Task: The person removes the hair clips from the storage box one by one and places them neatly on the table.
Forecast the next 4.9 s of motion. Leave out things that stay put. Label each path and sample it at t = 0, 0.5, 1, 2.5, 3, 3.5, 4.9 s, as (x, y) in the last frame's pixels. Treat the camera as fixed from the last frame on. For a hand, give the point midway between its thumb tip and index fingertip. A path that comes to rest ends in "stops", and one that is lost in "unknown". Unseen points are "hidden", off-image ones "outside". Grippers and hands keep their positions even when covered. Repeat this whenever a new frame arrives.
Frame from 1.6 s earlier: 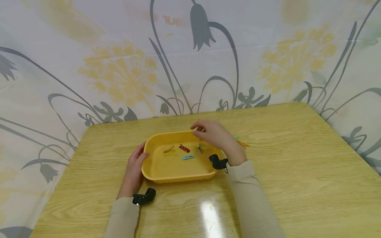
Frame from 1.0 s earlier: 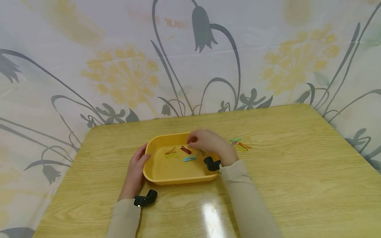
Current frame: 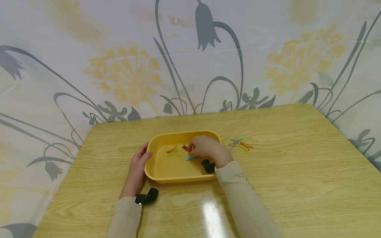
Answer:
light blue hair clip: (190, 158) (189, 159) (189, 160) (188, 150) (186, 142) (187, 136) (196, 137)
right hand: (190, 153) (192, 157) (193, 157) (192, 149) (189, 143) (189, 139) (198, 140)

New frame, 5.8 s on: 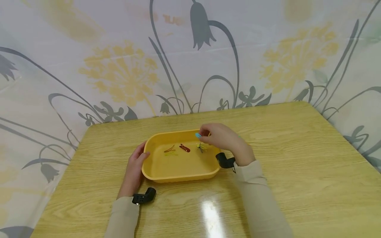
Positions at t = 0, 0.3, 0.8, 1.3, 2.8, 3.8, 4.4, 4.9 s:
light blue hair clip: (198, 136) (212, 132) (216, 132) (224, 130) (236, 133) (240, 137) (241, 138) (243, 140)
right hand: (200, 138) (213, 136) (218, 135) (225, 132) (238, 135) (243, 138) (244, 138) (243, 135)

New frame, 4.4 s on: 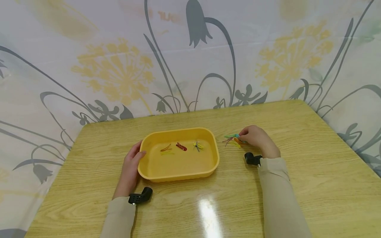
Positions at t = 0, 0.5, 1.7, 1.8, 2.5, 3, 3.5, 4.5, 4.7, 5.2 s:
right hand: (240, 137) (240, 133) (229, 127) (227, 127) (216, 129) (211, 129) (203, 133) (199, 143) (198, 144) (197, 147)

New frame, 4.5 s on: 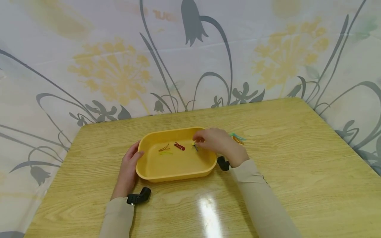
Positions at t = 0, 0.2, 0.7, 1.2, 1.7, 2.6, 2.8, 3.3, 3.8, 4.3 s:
yellow hair clip: (196, 143) (196, 143) hidden hidden hidden (197, 147) (198, 148) (200, 141) (204, 136) (209, 131)
right hand: (197, 142) (196, 143) (195, 146) (196, 144) (197, 145) (197, 146) (197, 146) (200, 139) (205, 133) (209, 128)

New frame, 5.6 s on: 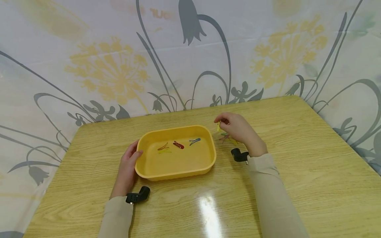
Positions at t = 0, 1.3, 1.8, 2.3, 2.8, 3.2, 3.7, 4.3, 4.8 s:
yellow hair clip: (218, 127) (223, 126) (224, 123) (225, 124) (228, 125) (230, 124) (233, 124) (233, 126) (234, 130)
right hand: (218, 123) (224, 125) (226, 127) (228, 128) (231, 128) (234, 128) (236, 128) stops

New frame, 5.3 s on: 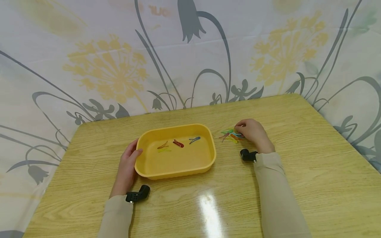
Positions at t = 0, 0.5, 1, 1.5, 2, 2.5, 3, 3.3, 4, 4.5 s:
right hand: (236, 127) (236, 124) (236, 123) (229, 121) (220, 121) (211, 123) (205, 126) (203, 127) (198, 134) (195, 139)

